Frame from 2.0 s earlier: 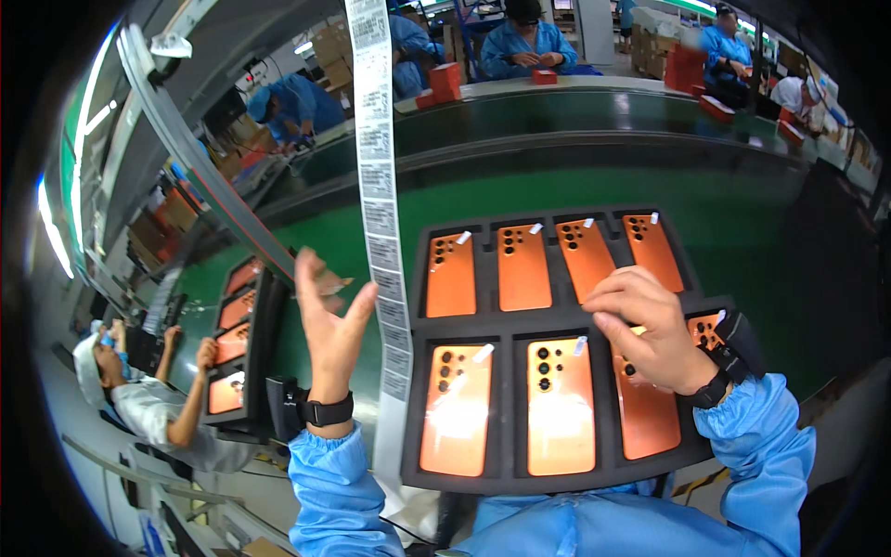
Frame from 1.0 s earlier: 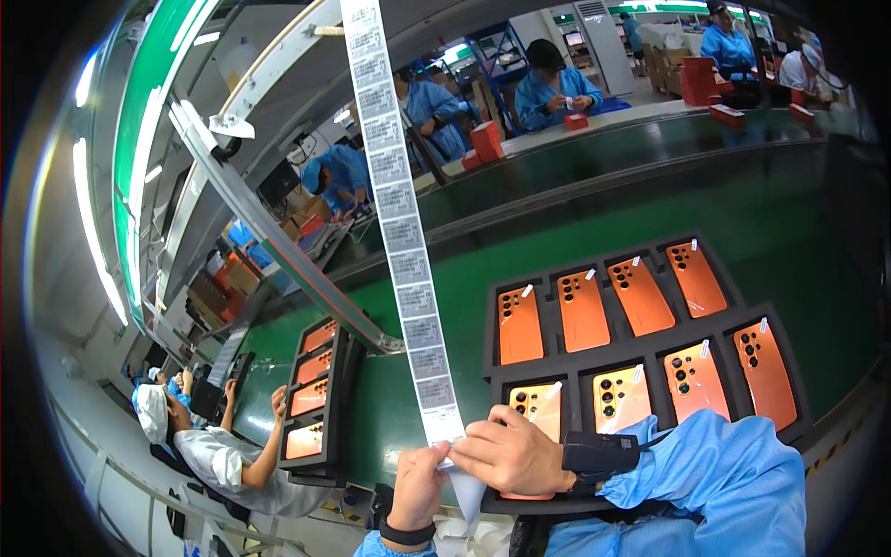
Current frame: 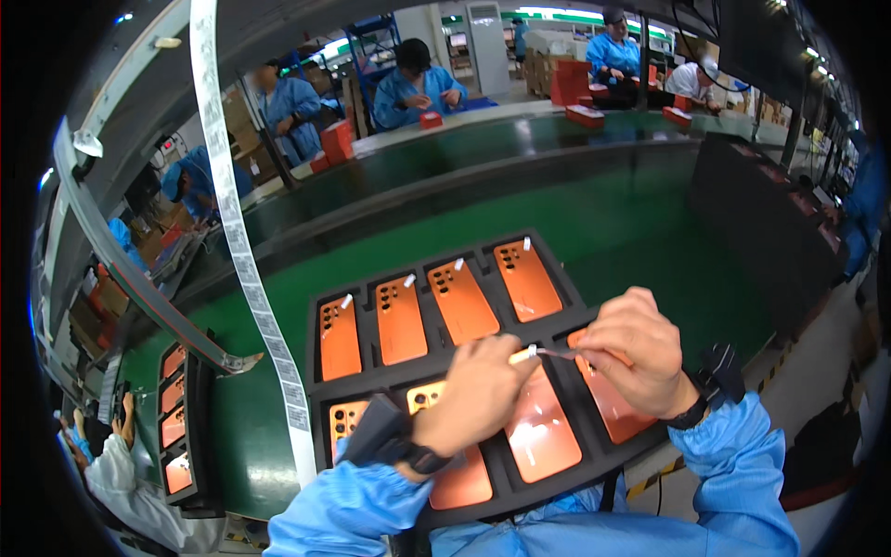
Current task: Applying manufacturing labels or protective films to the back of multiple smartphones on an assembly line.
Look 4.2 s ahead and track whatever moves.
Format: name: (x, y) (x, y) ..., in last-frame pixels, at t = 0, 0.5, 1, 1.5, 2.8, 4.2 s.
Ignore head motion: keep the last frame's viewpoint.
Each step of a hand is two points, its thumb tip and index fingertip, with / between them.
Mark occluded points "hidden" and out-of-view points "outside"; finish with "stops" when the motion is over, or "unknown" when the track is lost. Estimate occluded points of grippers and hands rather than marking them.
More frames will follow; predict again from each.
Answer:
printed label sticker: (557, 354) (559, 351) hidden hidden (544, 434) (545, 432)
clear protective film with pull tab: (537, 421) (534, 423) (531, 425) (529, 427) (561, 493) (561, 496)
left hand: (517, 381)/(530, 361) (523, 372)/(527, 353) (524, 341)/(531, 343) (519, 375)/(521, 362) (615, 544)/(630, 528) (608, 553)/(624, 531)
right hand: (580, 356)/(587, 341) (565, 353)/(566, 347) (561, 347)/(556, 339) (567, 330)/(568, 324) (541, 431)/(549, 426) (540, 431)/(549, 429)

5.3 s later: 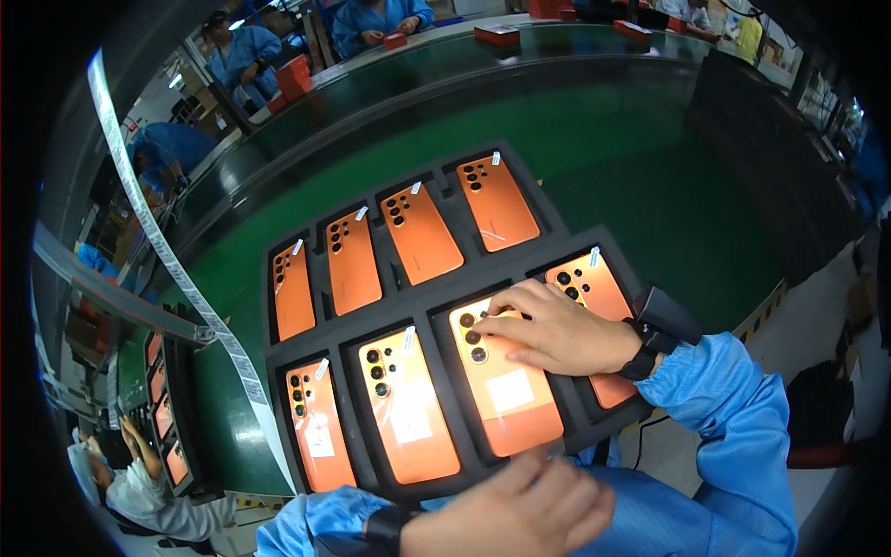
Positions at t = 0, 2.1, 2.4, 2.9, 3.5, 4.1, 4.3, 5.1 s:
long white strip of labels: (170, 262) (142, 242) (134, 233) (188, 272) stops
printed label sticker: hidden (243, 475) (228, 524) (639, 267) (635, 263) (631, 269) (623, 263) (613, 346)
clear protective film with pull tab: (536, 461) (508, 376) stops
clear protective film with pull tab: (600, 304) (600, 304) (600, 304) (600, 304) (591, 337) (591, 352) (586, 350) (616, 450)
left hand: (571, 501)/(592, 481) (239, 463)/(248, 456) (215, 437)/(240, 422) (464, 300)/(482, 260) (582, 285)/(576, 268) (592, 288)/(582, 278) (585, 280)/(581, 272) (646, 501)/(667, 481)
right hand: (511, 359)/(481, 325) (283, 487)/(250, 480) (288, 541)/(256, 544) (630, 277)/(642, 248) (631, 272)/(639, 263) (623, 278)/(632, 270) (624, 275)/(631, 267) (609, 345)/(612, 339)

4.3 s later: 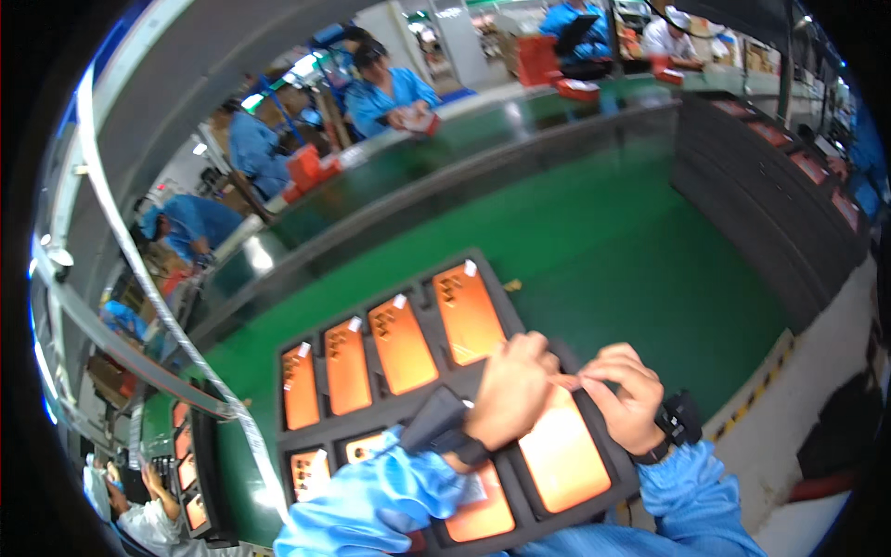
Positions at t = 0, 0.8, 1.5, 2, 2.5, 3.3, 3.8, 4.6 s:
printed label sticker: (567, 380) (561, 453) stops
clear protective film with pull tab: (558, 446) (576, 540) (582, 532) (583, 530) (582, 527) (585, 525) (580, 458) (580, 407)
left hand: (556, 382)/(553, 374) outside outside outside outside outside (612, 492)/(635, 471) (333, 372)/(301, 350)
right hand: (584, 381)/(589, 374) (568, 447)/(572, 441) (559, 448)/(568, 442) (561, 448)/(570, 442) (560, 448)/(571, 443) (555, 442)/(543, 392) (617, 382)/(605, 351) (566, 360)/(549, 327)

